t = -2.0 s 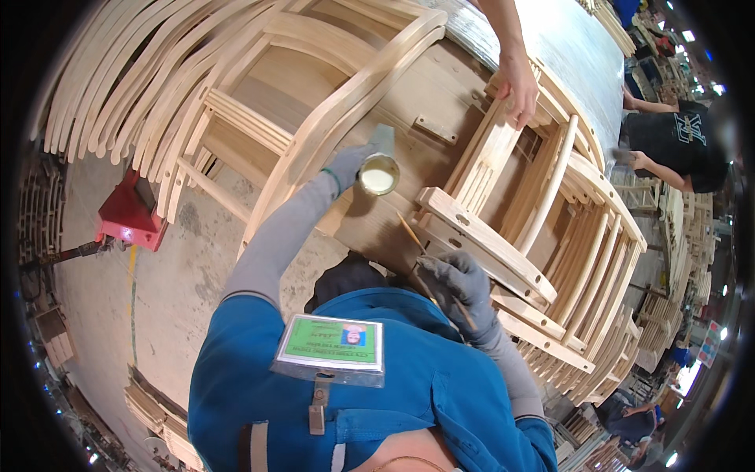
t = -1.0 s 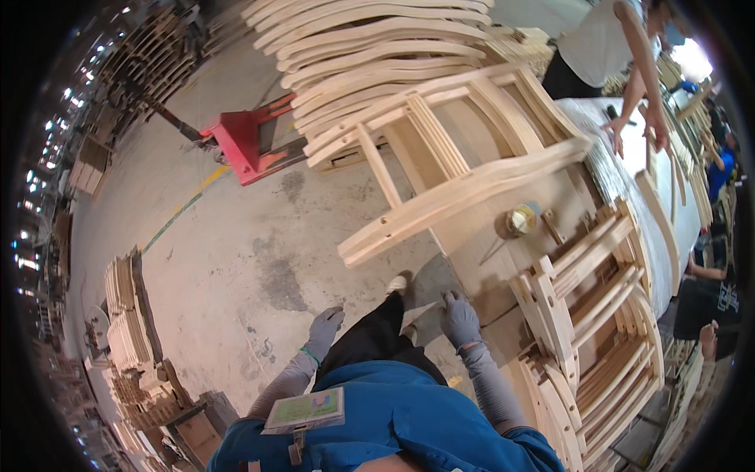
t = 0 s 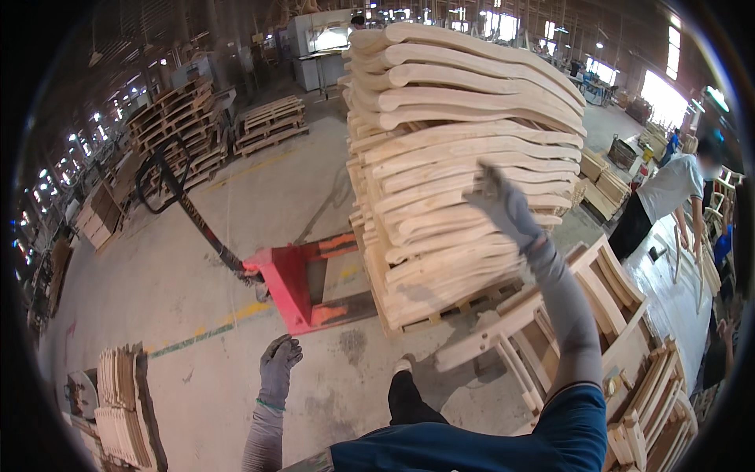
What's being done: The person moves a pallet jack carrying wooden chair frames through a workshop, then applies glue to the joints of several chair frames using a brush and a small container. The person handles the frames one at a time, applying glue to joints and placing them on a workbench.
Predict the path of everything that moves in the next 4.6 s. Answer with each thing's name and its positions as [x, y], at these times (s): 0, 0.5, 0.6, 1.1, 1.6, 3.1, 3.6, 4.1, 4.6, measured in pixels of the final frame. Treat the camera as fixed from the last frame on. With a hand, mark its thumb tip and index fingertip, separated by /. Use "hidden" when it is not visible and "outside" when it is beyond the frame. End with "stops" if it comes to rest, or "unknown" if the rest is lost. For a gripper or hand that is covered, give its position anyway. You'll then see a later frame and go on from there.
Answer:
wooden chair back frame: [466, 45] [414, 29] [413, 28] [319, 22] [313, 68] [462, 135] [548, 168] [586, 232] [589, 293]
left hand: [284, 344]/[288, 337] [271, 272]/[276, 271] [273, 261]/[278, 260] [222, 189]/[230, 184] [282, 119]/[303, 112] [324, 141]/[353, 146] [373, 117]/[399, 112] [446, 165]/[465, 177] [560, 238]/[562, 246]
right hand: [462, 194]/[479, 163] [413, 43]/[413, 17] [418, 33]/[414, 16] [372, 9]/outside [339, 151]/[315, 121] [598, 180]/[593, 178] [633, 266]/[626, 266] [625, 338]/[616, 344] [603, 378]/[598, 370]

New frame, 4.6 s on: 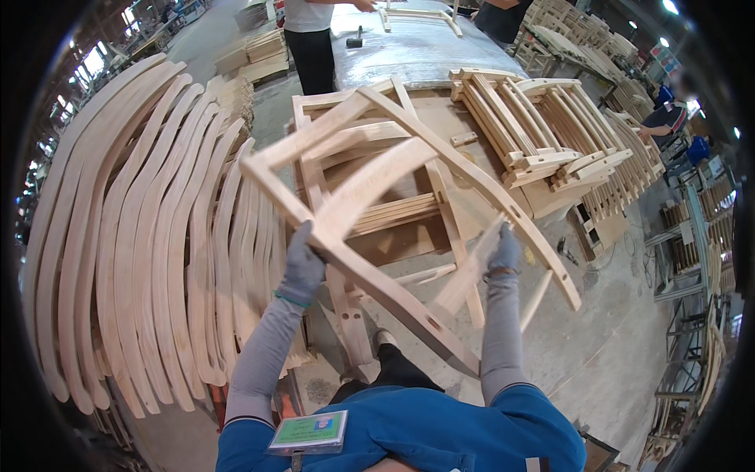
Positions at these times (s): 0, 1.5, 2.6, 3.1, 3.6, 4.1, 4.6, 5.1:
wooden chair back frame: [407, 224] [335, 309] [335, 309] [335, 309] [335, 309] [335, 309] [335, 309] hidden
wooden chair back frame: [75, 213] [75, 213] [90, 301] [107, 257] [186, 209] [327, 150] [378, 205] [386, 175]
left hand: [307, 223]/[318, 218] [91, 321]/[59, 308] unknown
right hand: [507, 222]/[493, 221] [488, 254]/[503, 237] unknown

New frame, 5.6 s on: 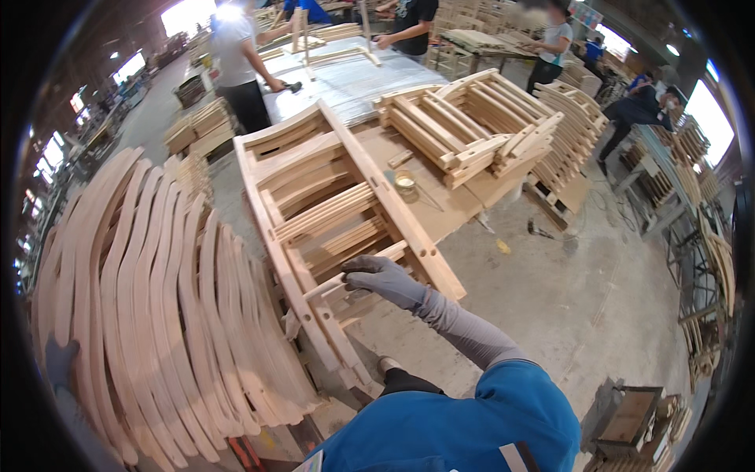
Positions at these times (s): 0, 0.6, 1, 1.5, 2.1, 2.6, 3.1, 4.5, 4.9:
wooden chair back frame: [77, 271] [72, 398] outside outside outside [234, 424] [361, 258] [334, 310] [334, 310]
wooden chair back frame: hidden [107, 308] [107, 308] [107, 308] [107, 308] [107, 308] [107, 308] [128, 386] [176, 426]
right hand: [353, 275]/[346, 269] [283, 322]/[274, 311] unknown

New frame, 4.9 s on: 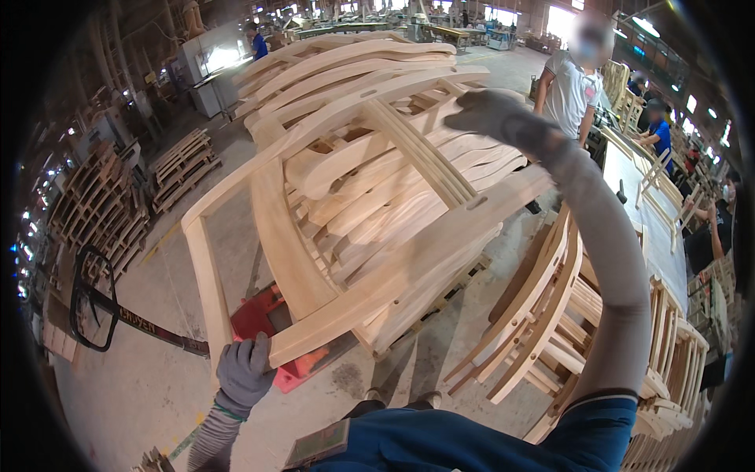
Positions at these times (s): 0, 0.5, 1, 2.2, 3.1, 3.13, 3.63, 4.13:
wooden chair back frame: [360, 201] [376, 225] [491, 244] [594, 277] [579, 284] stops
wooden chair back frame: hidden hidden hidden hidden [471, 142] [471, 142] [366, 149] [420, 164]
left hand: [268, 363]/[260, 331] [251, 347]/[241, 331] [343, 272]/[353, 235] [540, 361]/[534, 314] [499, 341]/[485, 312] [496, 336]/[482, 302] [329, 217]/[317, 212] [400, 258]/[398, 208]
right hand: [456, 133]/[460, 121] [406, 225]/[434, 214] [588, 347]/[585, 337] [625, 353]/[623, 365] [601, 391]/[597, 393] [605, 385]/[601, 388] [540, 319]/[539, 304] [474, 257]/[477, 250]

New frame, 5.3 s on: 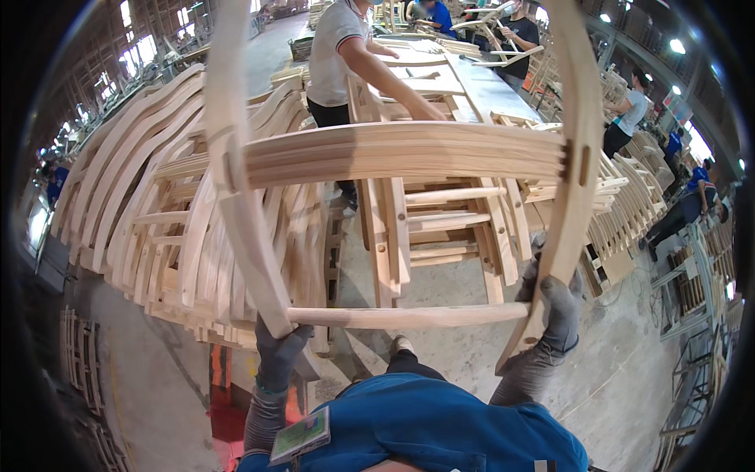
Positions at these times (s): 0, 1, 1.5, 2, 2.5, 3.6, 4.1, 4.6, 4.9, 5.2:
wooden chair back frame: [401, 136] [459, 119] [447, 138] [447, 138] [447, 138] [447, 138] [447, 138] hidden hidden hidden
wooden chair back frame: [189, 183] [189, 183] [189, 183] [224, 199] [283, 226] [433, 126] stops
wooden chair back frame: hidden hidden hidden hidden hidden [238, 148] [238, 148] [238, 148] [188, 226] [219, 206]
left hand: [306, 326]/[289, 307] [429, 217]/[403, 194] [237, 251]/[200, 244] [263, 266]/[254, 256] [232, 352]/[231, 346] [404, 162]/[369, 147] [384, 296]/[386, 295] [319, 265]/[293, 239] [231, 300]/[211, 298] [317, 325]/[297, 308]
right hand: [544, 281]/[541, 255] [525, 160]/[530, 158] [493, 187]/[491, 179] [303, 224]/[300, 213] [381, 285]/[376, 259] [519, 145]/[515, 139] [554, 246]/[541, 243] [564, 220]/[570, 213] [364, 192]/[357, 179] [277, 203]/[279, 201]

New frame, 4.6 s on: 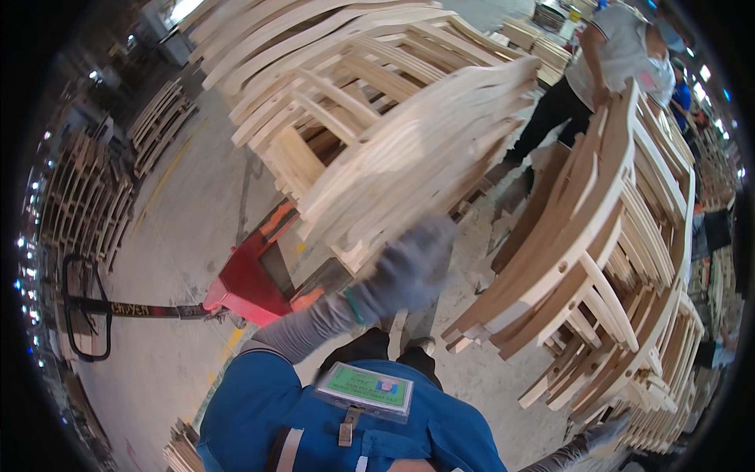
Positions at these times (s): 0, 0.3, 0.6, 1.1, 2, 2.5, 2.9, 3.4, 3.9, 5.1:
wooden chair back frame: [377, 94] [340, 104] [390, 112] [462, 180] [673, 238] [657, 241] stops
left hand: [455, 276]/[454, 226] [333, 215]/[312, 193] [402, 339]/[397, 304] [313, 255]/[323, 247] [637, 262]/[639, 243] [360, 197]/[340, 164] [310, 274]/[316, 261] [404, 345]/[406, 329] [485, 467]/[490, 456] [627, 405]/[624, 401]
right hand: [624, 405]/[631, 404] [568, 276]/[571, 249] [469, 176]/[472, 171] [492, 351]/[540, 314] [676, 354]/[677, 338] [625, 405]/[636, 385] [502, 365]/[510, 347] [489, 452]/[500, 443] outside [622, 452]/[623, 449]

